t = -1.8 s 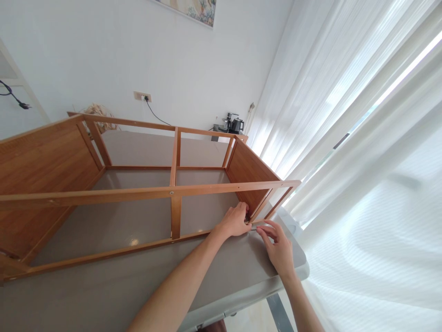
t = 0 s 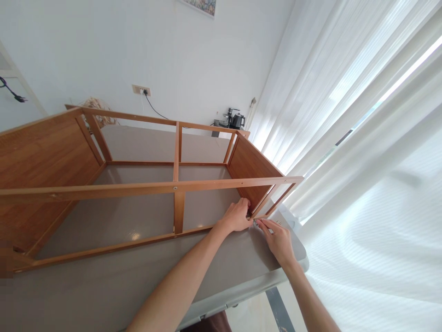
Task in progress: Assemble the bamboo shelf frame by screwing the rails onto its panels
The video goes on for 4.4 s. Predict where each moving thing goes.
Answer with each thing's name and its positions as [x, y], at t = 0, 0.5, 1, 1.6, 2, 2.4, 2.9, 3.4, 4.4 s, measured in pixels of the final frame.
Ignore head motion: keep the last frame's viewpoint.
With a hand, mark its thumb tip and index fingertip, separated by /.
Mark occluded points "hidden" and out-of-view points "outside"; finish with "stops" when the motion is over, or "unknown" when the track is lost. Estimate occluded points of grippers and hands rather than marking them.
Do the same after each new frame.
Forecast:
right hand: [260, 223]/[255, 223] [260, 222]/[255, 221] [262, 220]/[262, 220] [259, 225]/[255, 226] [264, 226]/[260, 220] [262, 225]/[266, 218] [260, 226]/[257, 225] [259, 226]/[256, 225] [266, 221]/[265, 218]

